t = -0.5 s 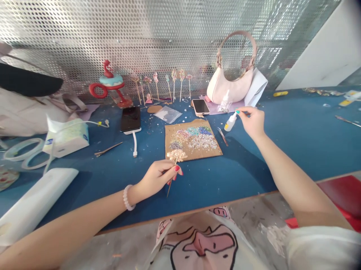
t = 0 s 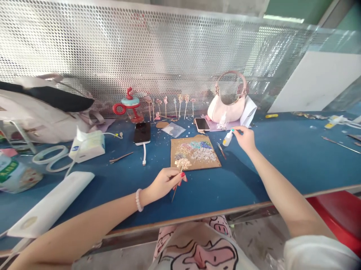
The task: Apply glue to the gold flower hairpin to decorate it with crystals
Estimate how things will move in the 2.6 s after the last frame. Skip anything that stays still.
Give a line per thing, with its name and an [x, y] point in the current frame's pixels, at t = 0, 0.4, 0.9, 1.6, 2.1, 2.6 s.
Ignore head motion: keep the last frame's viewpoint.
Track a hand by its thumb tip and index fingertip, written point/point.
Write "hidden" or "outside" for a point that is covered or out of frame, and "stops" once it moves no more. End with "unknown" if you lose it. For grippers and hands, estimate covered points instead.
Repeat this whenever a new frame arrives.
small white glue bottle with yellow label: [228, 138] [227, 139] [228, 139] [235, 132] [238, 132] [233, 135]
right hand: [232, 130]/[233, 125] [230, 133]/[231, 128] [231, 133]/[232, 130] [232, 134]/[243, 121] [230, 137]/[234, 132] [231, 146]/[238, 140]

